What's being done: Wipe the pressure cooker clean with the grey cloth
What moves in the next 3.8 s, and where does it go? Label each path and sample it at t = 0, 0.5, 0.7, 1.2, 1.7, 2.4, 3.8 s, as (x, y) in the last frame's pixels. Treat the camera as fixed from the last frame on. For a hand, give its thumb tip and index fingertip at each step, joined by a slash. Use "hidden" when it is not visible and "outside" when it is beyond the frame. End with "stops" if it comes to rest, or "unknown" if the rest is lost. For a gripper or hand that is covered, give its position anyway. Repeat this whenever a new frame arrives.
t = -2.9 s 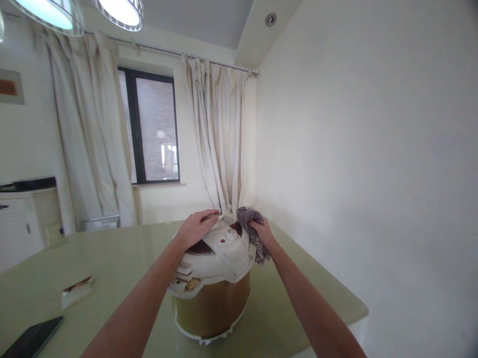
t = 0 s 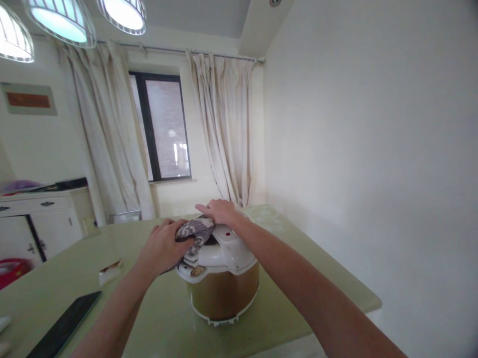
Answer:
grey patterned cloth: (194, 235) (197, 223) (203, 205) (174, 253) (198, 231) (187, 219) (215, 207)
left hand: (187, 237)/(189, 227) (211, 208)/(214, 202) (210, 206)/(212, 205) (176, 243)/(178, 235) (200, 227)/(201, 219) (191, 215)/(191, 218) (224, 200)/(221, 204)
right hand: (198, 206)/(207, 212) (207, 208)/(204, 194) (206, 209)/(204, 197) (203, 215)/(207, 211) (201, 208)/(196, 211) (210, 198)/(200, 198) (234, 187)/(228, 187)

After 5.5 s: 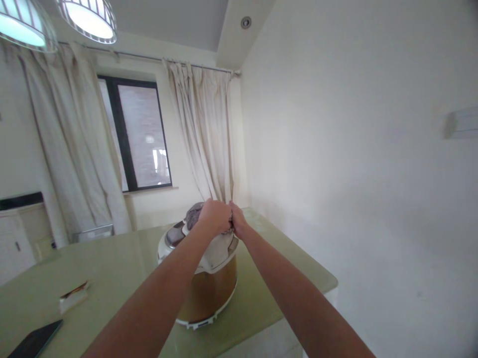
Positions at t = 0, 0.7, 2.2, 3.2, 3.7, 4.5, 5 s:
grey patterned cloth: (196, 214) (220, 245) (208, 228) (196, 242) (236, 243) (228, 228) (249, 278)
left hand: (229, 220)/(224, 217) (236, 270)/(235, 257) (174, 241)/(185, 235) stops
right hand: (225, 199)/(223, 207) (228, 226)/(218, 231) (204, 228)/(197, 215) (188, 241)/(187, 228) (231, 236)/(229, 219) (219, 223)/(223, 209) (236, 260)/(237, 241)

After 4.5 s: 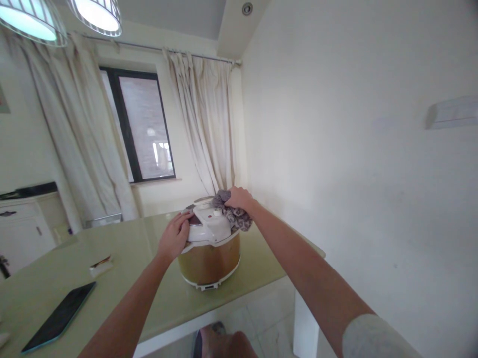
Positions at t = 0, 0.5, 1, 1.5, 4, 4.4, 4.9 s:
grey patterned cloth: (232, 210) (250, 248) (242, 231) (254, 240) (205, 239) (244, 211) (228, 198)
left hand: (186, 220)/(193, 214) (187, 220)/(193, 215) (189, 219)/(193, 215) (189, 219)/(193, 214) (177, 213)/(184, 210) (187, 220)/(187, 215) (188, 223)/(188, 217)
right hand: (224, 205)/(226, 194) (239, 234)/(239, 220) (236, 217)/(241, 208) (241, 232)/(237, 220) (203, 256)/(195, 233) (231, 202)/(233, 190) (214, 199)/(214, 196)

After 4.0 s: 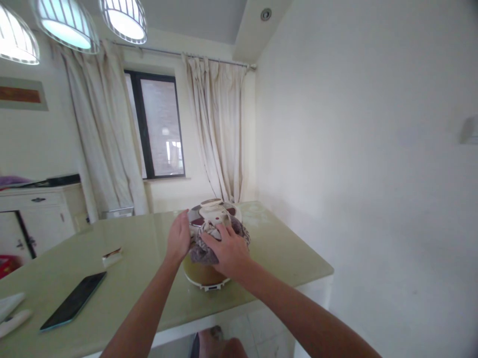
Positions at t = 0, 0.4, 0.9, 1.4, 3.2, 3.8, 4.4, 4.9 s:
grey patterned cloth: (211, 242) (251, 216) (235, 202) (195, 200) (239, 213) (239, 255) (211, 274) (173, 267)
left hand: (185, 214)/(191, 211) (194, 221)/(194, 216) (195, 224)/(195, 218) (199, 220)/(177, 212) (205, 210)/(202, 201) (204, 203)/(203, 198) (210, 288)/(203, 270) (163, 242)/(165, 245)
right hand: (208, 259)/(201, 235) (238, 206)/(240, 194) (222, 202)/(221, 198) (202, 204)/(195, 198) (223, 207)/(222, 199) (235, 256)/(247, 244) (233, 268)/(217, 262) (191, 204)/(202, 202)

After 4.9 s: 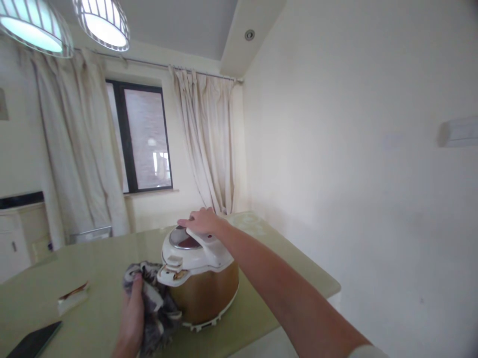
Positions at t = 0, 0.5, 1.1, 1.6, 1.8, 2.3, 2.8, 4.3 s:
grey patterned cloth: (152, 303) (217, 311) (200, 304) (209, 301) (213, 300) (153, 301) (179, 255) (191, 262)
left hand: (139, 271)/(143, 273) (217, 321)/(215, 300) (234, 311)/(241, 296) unknown
right hand: (176, 221)/(189, 216) (177, 225)/(185, 221) stops

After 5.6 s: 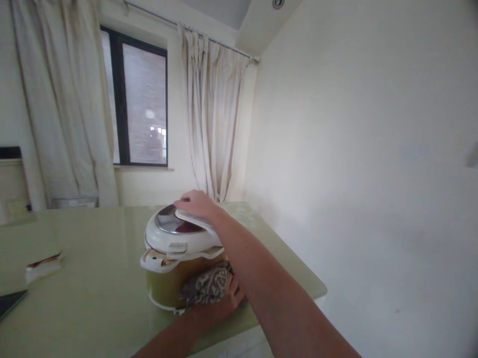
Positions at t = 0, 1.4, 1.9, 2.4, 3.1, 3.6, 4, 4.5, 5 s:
grey patterned cloth: (209, 286) (169, 240) hidden hidden (171, 229) (166, 213) (193, 229) (159, 224) hidden
gold and white pressure cooker: (184, 259) (187, 257) (187, 256) (186, 252) (195, 261) stops
left hand: (232, 296)/(238, 293) (176, 245)/(189, 232) unknown
right hand: (173, 204)/(178, 207) (176, 201)/(182, 200) (174, 201)/(183, 201) (179, 204)/(179, 203) (195, 199)/(186, 195) (200, 188)/(192, 184) (194, 193)/(183, 193) (190, 195)/(185, 189) (187, 197)/(187, 184)

